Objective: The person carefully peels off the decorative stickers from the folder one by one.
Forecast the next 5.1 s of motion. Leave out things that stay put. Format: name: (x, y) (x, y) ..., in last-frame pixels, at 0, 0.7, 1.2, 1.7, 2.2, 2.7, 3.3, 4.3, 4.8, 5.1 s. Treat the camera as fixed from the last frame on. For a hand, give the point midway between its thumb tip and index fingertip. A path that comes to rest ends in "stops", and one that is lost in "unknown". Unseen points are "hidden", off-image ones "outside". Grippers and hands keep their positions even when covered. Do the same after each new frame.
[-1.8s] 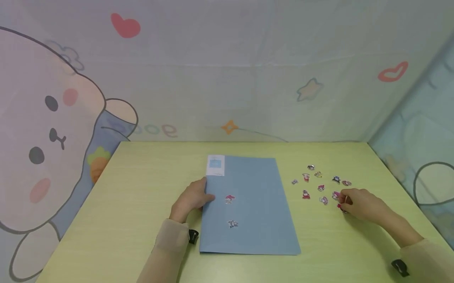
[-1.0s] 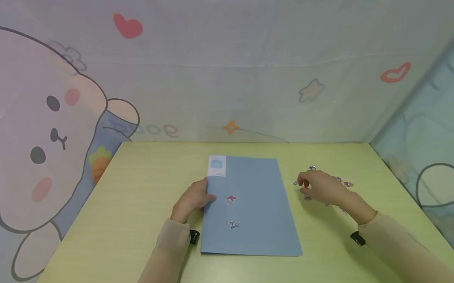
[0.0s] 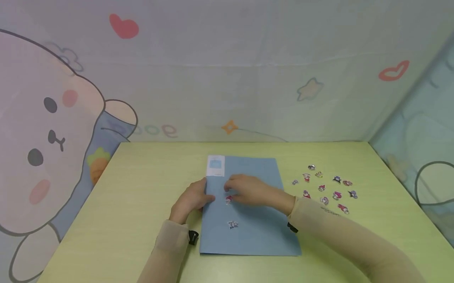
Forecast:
pink and white bunny sticker: (228, 200) (228, 200) (228, 201) (232, 196) (279, 175) (329, 163) (327, 168) stops
right hand: (235, 193) (232, 195) (234, 196) (240, 192) (282, 174) (326, 163) (325, 166) (328, 164) (305, 161) (281, 169)

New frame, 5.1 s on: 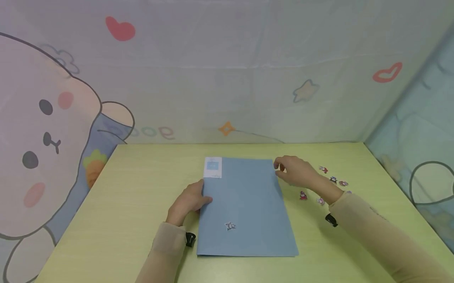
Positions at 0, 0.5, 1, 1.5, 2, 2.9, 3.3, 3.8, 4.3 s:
black and white character sticker: (231, 226) (231, 226) (231, 226) hidden hidden (229, 227) (228, 226) (246, 213) (283, 181)
right hand: (278, 170) (252, 197) (232, 215) (229, 221) (231, 223) (232, 222) (234, 221) (252, 210) (283, 177)

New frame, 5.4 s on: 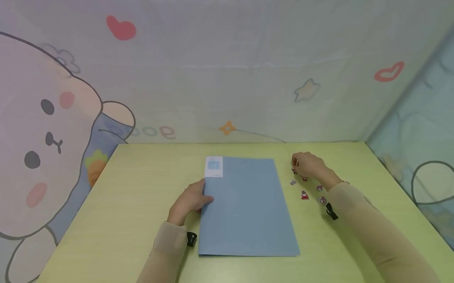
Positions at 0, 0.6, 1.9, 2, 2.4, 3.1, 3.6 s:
light blue folder: (245, 207) (245, 207) (244, 205) (244, 205) (248, 203) (244, 192) (234, 170)
left hand: (217, 187) (217, 188) (217, 191) (217, 190) (224, 183) (225, 161) (222, 143)
right hand: (294, 165) (285, 168) (255, 183) (253, 184) (249, 187) (249, 172) (245, 153)

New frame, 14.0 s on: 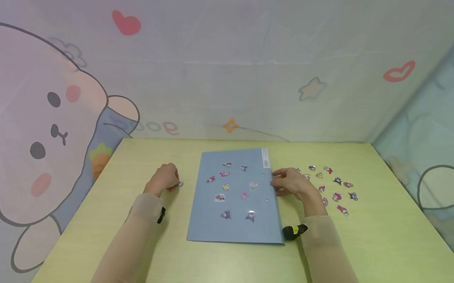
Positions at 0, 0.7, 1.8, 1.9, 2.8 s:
left hand: (188, 180) (207, 174) (230, 162) stops

